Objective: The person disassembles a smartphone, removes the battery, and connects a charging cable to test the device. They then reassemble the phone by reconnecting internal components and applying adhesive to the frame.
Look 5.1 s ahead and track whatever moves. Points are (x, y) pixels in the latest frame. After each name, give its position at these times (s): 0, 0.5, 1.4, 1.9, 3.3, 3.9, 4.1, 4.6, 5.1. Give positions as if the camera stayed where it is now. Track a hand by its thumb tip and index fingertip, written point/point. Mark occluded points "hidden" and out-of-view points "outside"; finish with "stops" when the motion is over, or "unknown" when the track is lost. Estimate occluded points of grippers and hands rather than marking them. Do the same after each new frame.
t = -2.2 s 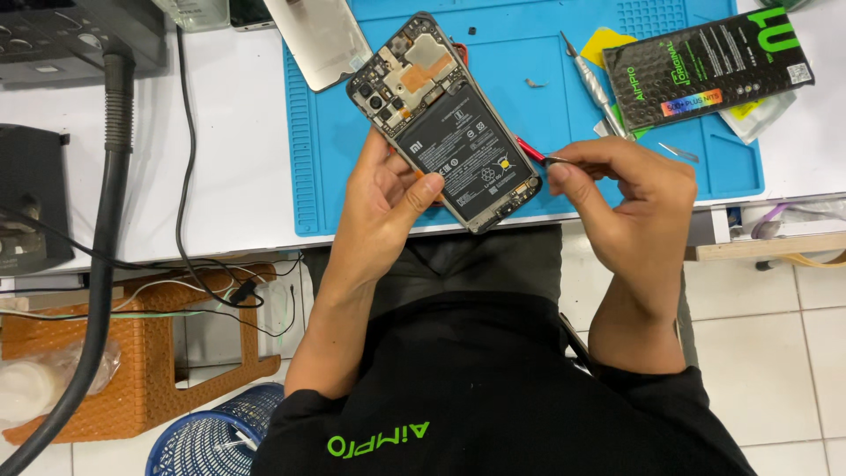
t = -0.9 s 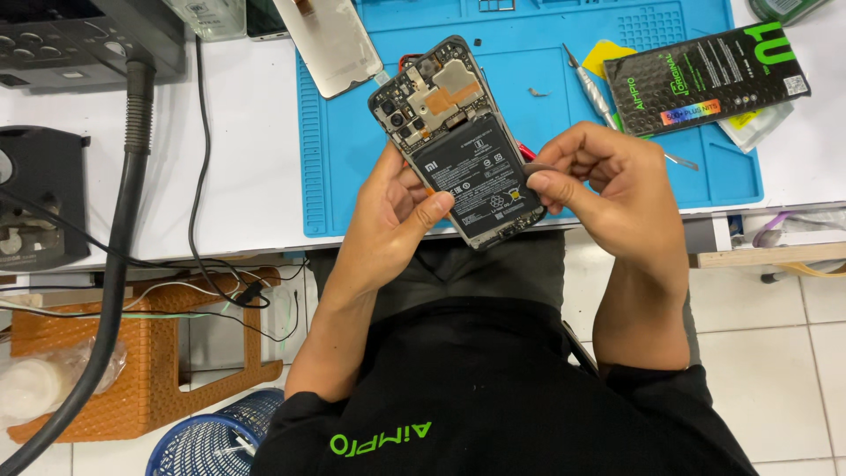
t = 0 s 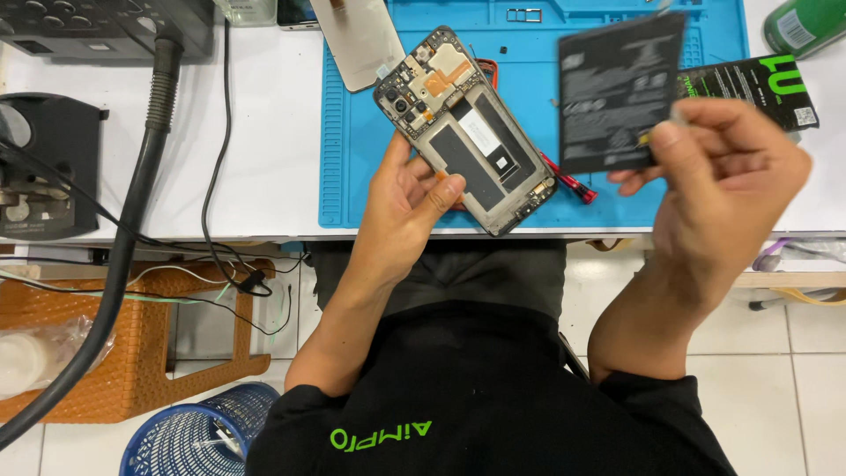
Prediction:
phone midframe with circuit board: (464, 130) (415, 126) (430, 140) (500, 157) (529, 160) (527, 161) (526, 162) (526, 166) (523, 181)
black Mi phone battery: (619, 93) (568, 76) (557, 93) stops
small grey pry pick: (589, 125) (614, 89) (626, 130) (592, 109) stops
left hand: (462, 183)/(444, 121) (417, 186)/(393, 127) (430, 195)/(409, 137) (496, 212)/(485, 140) (532, 238)/(525, 184) (527, 241)/(521, 187) (527, 243)/(522, 187) (526, 243)/(523, 197) (524, 241)/(516, 188)
right hand: (649, 132)/(660, 120) (600, 97)/(604, 101) (640, 127)/(626, 121) (556, 205)/(573, 153) (550, 159)/(547, 164) (550, 155)/(545, 167) (551, 158)/(545, 172) (552, 161)/(547, 171) (554, 174)/(541, 149)

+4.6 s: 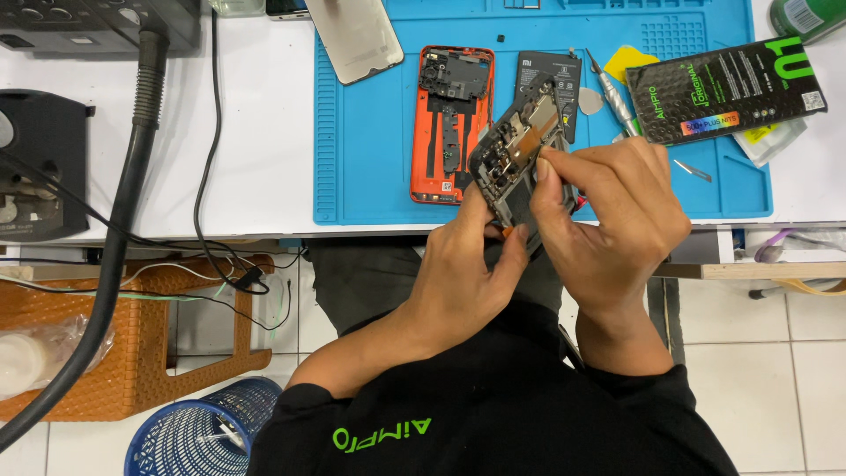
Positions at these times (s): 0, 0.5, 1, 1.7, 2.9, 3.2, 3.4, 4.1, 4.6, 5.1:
phone midframe with circuit board: (524, 161) (521, 177) (522, 179) (519, 182) (477, 147) stops
left hand: (524, 240)/(521, 193) (522, 239)/(514, 184) (519, 233)/(511, 169) (518, 232)/(512, 173) (478, 195)/(460, 133) (482, 196)/(468, 132) (481, 195)/(468, 131) stops
right hand: (551, 157)/(545, 167) (553, 170)/(538, 144) (571, 172)/(585, 180) (554, 177)/(560, 190) (564, 215)/(566, 213) (562, 212)/(560, 215) (562, 209)/(564, 219) (569, 212)/(565, 216) (565, 212)/(570, 204) (566, 210)/(585, 176)

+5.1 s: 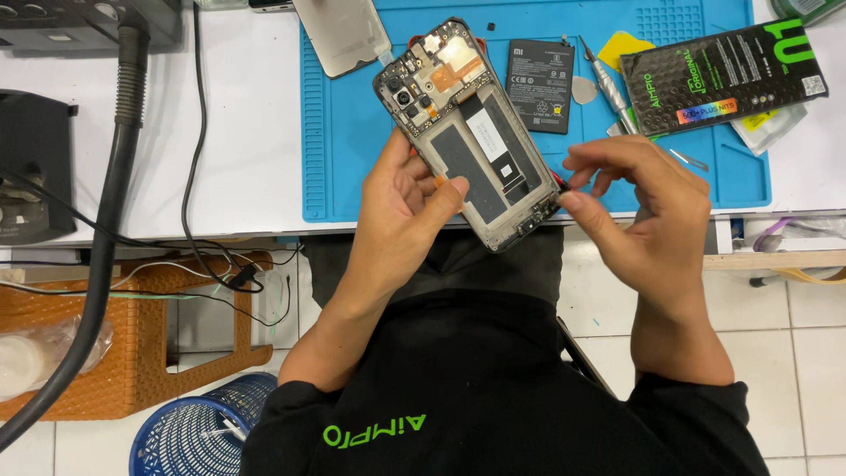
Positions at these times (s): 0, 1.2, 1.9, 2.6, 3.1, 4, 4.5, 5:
phone midframe with circuit board: (468, 135) (472, 120) (441, 139) (421, 146) (439, 138) (563, 100) (694, 65) outside
display panel with white labels and flex cable: hidden hidden hidden (434, 251) (422, 227) (374, 151) (368, 130) (481, 88)
left hand: (465, 184)/(451, 120) (458, 195)/(445, 106) (440, 224)/(429, 142) (421, 237)/(371, 126) (417, 233)/(389, 149) (357, 192)/(409, 111) (310, 114)/(393, 76) (436, 58)/(501, 46)
right hand: (556, 203)/(576, 167) (491, 234)/(556, 109) (482, 281)/(555, 127) (481, 285)/(544, 175) (519, 272)/(594, 131) (613, 262)/(653, 135) (710, 203)/(692, 86) outside/(834, 157)

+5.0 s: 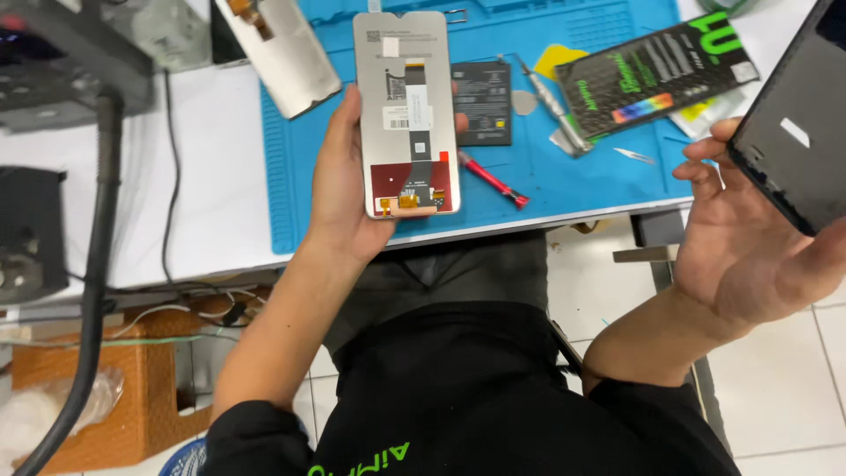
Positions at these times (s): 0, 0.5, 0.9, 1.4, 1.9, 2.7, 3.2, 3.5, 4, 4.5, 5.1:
phone midframe with circuit board: (806, 119) outside outside (722, 42) (470, 130) (416, 188) (477, 194) (495, 203) (454, 264) stops
display panel with white labels and flex cable: (407, 115) (652, 55) (670, 63) (609, 68) stops
left hand: (360, 94)/(426, 74) (655, 48)/(647, 29) (649, 38)/(659, 4) (497, 156)/(488, 146) (388, 154)/(401, 41) (387, 179)/(401, 157) (504, 232)/(475, 133) (520, 255)/(481, 151) (467, 232)/(465, 226) (463, 228)/(457, 208) (454, 221)/(444, 212)
right hand: (842, 229)/(756, 136) outside outside (767, 165)/(635, 116) (576, 197)/(456, 192) (487, 245)/(422, 268) (533, 267)/(524, 223) (502, 244)/(507, 199) (505, 268)/(494, 217) (496, 276)/(496, 216) (502, 278)/(499, 216)

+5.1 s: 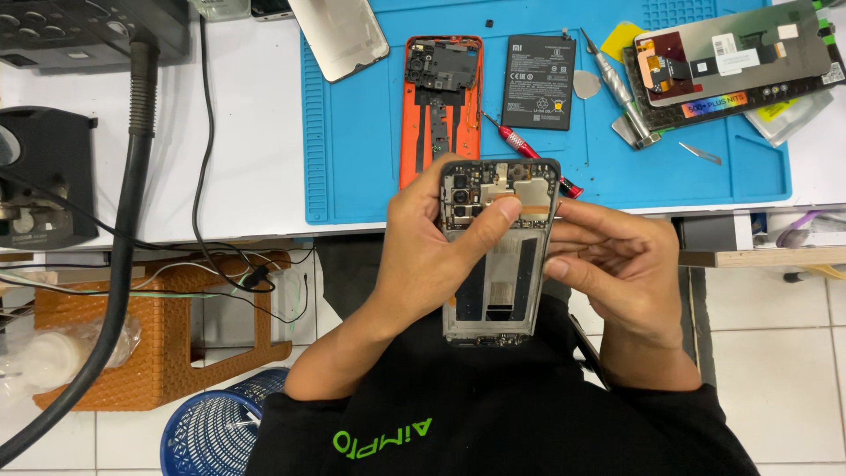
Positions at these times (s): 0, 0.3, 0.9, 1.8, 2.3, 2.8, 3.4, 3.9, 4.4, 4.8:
phone midframe with circuit board: (498, 251) (487, 236) (482, 228) (484, 245) (485, 248) (484, 250) stops
left hand: (515, 210)/(502, 199) (502, 190)/(490, 183) (499, 187)/(478, 192) (501, 213)/(479, 211) (503, 218)/(481, 216) (503, 219)/(480, 219) (503, 224)/(479, 222) (505, 228)/(480, 226) stops
right hand: (549, 273)/(553, 208) (543, 274)/(537, 220) (536, 223)/(527, 227) (538, 213)/(527, 235) (542, 216)/(531, 234) stops

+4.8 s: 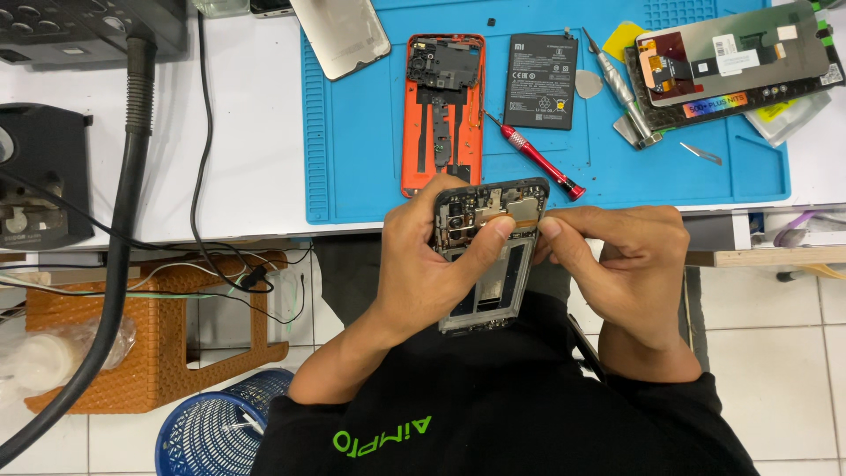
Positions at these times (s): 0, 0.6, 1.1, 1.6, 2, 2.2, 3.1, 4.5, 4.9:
phone midframe with circuit board: (489, 257) (493, 260) (502, 256) (502, 260) (504, 265) (507, 269) (507, 269) (502, 253) (502, 253)
left hand: (509, 229)/(481, 230) (511, 242)/(485, 240) (520, 259)/(494, 250) (520, 271)/(503, 254) (525, 278)/(506, 264) (525, 279)/(507, 269) (525, 279)/(507, 269) (517, 261)/(494, 249) (516, 260)/(494, 247)
right hand: (546, 223)/(534, 239) (564, 227)/(548, 222) (559, 242)/(548, 229) (557, 252)/(554, 234) (558, 259)/(556, 238) (557, 267)/(556, 242) (558, 264)/(556, 242) (558, 239)/(558, 230) (555, 240)/(554, 232)

